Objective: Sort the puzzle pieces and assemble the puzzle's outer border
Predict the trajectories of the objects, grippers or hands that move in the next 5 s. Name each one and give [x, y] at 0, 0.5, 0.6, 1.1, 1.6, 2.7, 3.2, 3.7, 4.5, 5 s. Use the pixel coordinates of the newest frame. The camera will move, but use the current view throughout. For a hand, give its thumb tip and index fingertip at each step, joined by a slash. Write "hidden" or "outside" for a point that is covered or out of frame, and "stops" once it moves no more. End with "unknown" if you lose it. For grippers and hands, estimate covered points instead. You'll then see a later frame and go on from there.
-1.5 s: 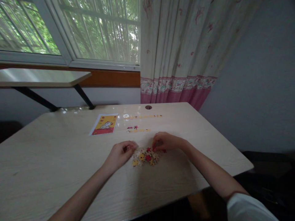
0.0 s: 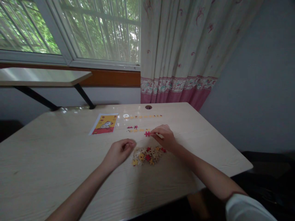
red puzzle piece: [147, 134] [146, 128] [144, 126] [142, 127] stops
yellow puzzle piece: hidden hidden hidden hidden [139, 145] [157, 127] [154, 129] stops
left hand: [135, 145]/[136, 146] [135, 150]/[136, 149] [135, 151]/[136, 149] [135, 150]/[136, 150] [135, 145]/[136, 148] [132, 147]/[133, 149] stops
right hand: [150, 135]/[150, 135] [148, 127]/[149, 127] [146, 125]/[146, 126] [144, 127]/[144, 127] [146, 145]/[146, 143] [160, 128]/[160, 128] [157, 129]/[156, 129] [157, 129]/[157, 128] [157, 147]/[156, 144] [158, 144]/[157, 142]

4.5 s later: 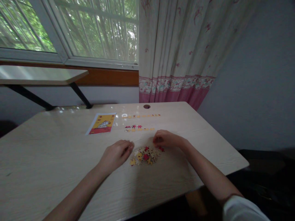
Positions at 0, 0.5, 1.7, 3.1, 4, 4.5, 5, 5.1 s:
yellow puzzle piece: hidden hidden [140, 144] [138, 148] [154, 128] [161, 119] [163, 115] [163, 115]
left hand: [131, 148]/[133, 149] [132, 148]/[135, 150] [138, 145]/[139, 149] [137, 148]/[135, 151] [130, 148]/[131, 150] stops
right hand: [156, 146]/[154, 144] [156, 143]/[155, 142] [144, 144]/[144, 143] [143, 149]/[141, 147] [158, 127]/[156, 127] [163, 119]/[163, 119] [165, 115]/[165, 115] [165, 115]/[165, 115]

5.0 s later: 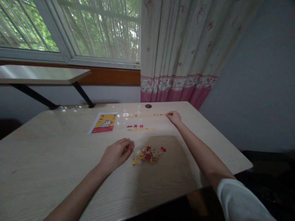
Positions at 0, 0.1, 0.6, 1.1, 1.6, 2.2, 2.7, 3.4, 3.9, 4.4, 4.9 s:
red puzzle piece: [163, 149] [163, 149] [163, 148] [151, 135] [145, 137] [148, 135] [156, 129] [129, 112] [127, 113] stops
left hand: [132, 147]/[132, 150] [132, 147]/[132, 150] [132, 148]/[132, 150] [135, 144]/[137, 146] [145, 138]/[145, 140] [142, 139]/[143, 140] [135, 149]/[137, 150] [135, 147]/[139, 146] [135, 146]/[139, 147] [137, 147]/[140, 147] [142, 148]/[144, 149]
right hand: [166, 115]/[166, 115] [167, 115]/[167, 115] [166, 153]/[162, 151] [151, 138]/[150, 137] [146, 139]/[146, 137] [149, 139]/[149, 134] [156, 132]/[156, 127] [128, 113]/[131, 111] [126, 114]/[128, 113] [129, 113]/[129, 113] [147, 141]/[145, 142]

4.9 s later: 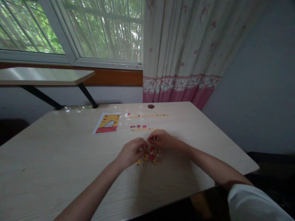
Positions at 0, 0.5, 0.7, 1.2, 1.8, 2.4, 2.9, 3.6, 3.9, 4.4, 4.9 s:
yellow puzzle piece: hidden [146, 142] [148, 140] [157, 127] [163, 128] stops
dark red puzzle piece: hidden hidden hidden hidden hidden hidden hidden [151, 148] [150, 143] stops
left hand: [146, 148]/[147, 149] [144, 146]/[144, 147] [143, 144]/[144, 141] [138, 145]/[138, 147] [138, 146]/[137, 149] [139, 147]/[138, 150] [139, 147]/[138, 149] [143, 149]/[143, 151] [149, 145]/[150, 148] [148, 142]/[149, 145] [149, 142]/[148, 145]
right hand: [150, 141]/[148, 142] [148, 143]/[148, 143] [150, 139]/[150, 140] [159, 128]/[158, 127] [164, 128]/[164, 129] [165, 129]/[164, 128] [164, 132]/[163, 132] [154, 149]/[154, 148] [154, 143]/[153, 143] [154, 145]/[152, 143] [153, 142]/[153, 142]

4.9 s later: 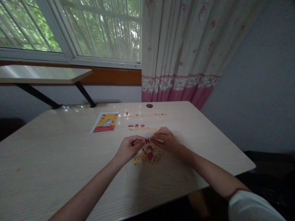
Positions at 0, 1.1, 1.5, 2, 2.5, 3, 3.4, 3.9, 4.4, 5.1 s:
dark red puzzle piece: [147, 141] [150, 122] [148, 125] stops
red puzzle piece: [150, 147] [150, 147] [150, 147] [149, 147] [148, 142] [145, 141] [146, 140] [158, 123] [154, 124] [153, 125]
left hand: [146, 141]/[146, 144] [140, 142]/[142, 144] [140, 142]/[142, 144] [140, 143]/[142, 145] [142, 145]/[144, 147] [142, 143]/[142, 145] [143, 142]/[143, 143] [144, 143]/[144, 145] [145, 146]/[145, 148] [148, 159]/[152, 154]
right hand: [151, 142]/[151, 141] [152, 122]/[153, 123] [151, 125]/[151, 124] [151, 151]/[148, 147] [151, 141]/[151, 141] [148, 141]/[148, 140] [149, 140]/[149, 139] [162, 124]/[161, 124] [157, 124]/[156, 124] [158, 127]/[158, 128]

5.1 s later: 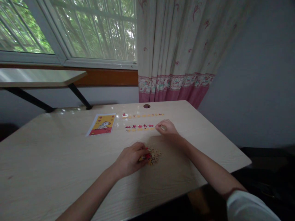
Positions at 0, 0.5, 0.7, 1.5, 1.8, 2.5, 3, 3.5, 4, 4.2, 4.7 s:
wide red puzzle piece: [148, 157] [148, 155] [145, 147] [152, 128] [157, 123] [140, 116] [129, 114] stops
left hand: [147, 160]/[151, 155] [146, 157]/[147, 153] [142, 149]/[144, 144] [138, 142]/[139, 138] [135, 145]/[136, 147] [136, 147]/[137, 150] [135, 147]/[137, 148] [139, 149]/[142, 149] [142, 151]/[141, 151] [141, 151]/[141, 152] [137, 152]/[141, 153]
right hand: [156, 127]/[156, 128] [152, 135]/[152, 135] [150, 138]/[150, 138] [153, 131]/[153, 128] [159, 125]/[159, 122] [141, 118]/[141, 117] [130, 115]/[132, 113] [139, 128]/[138, 129] [146, 151]/[143, 149] [146, 152]/[144, 150] [151, 154]/[150, 151]

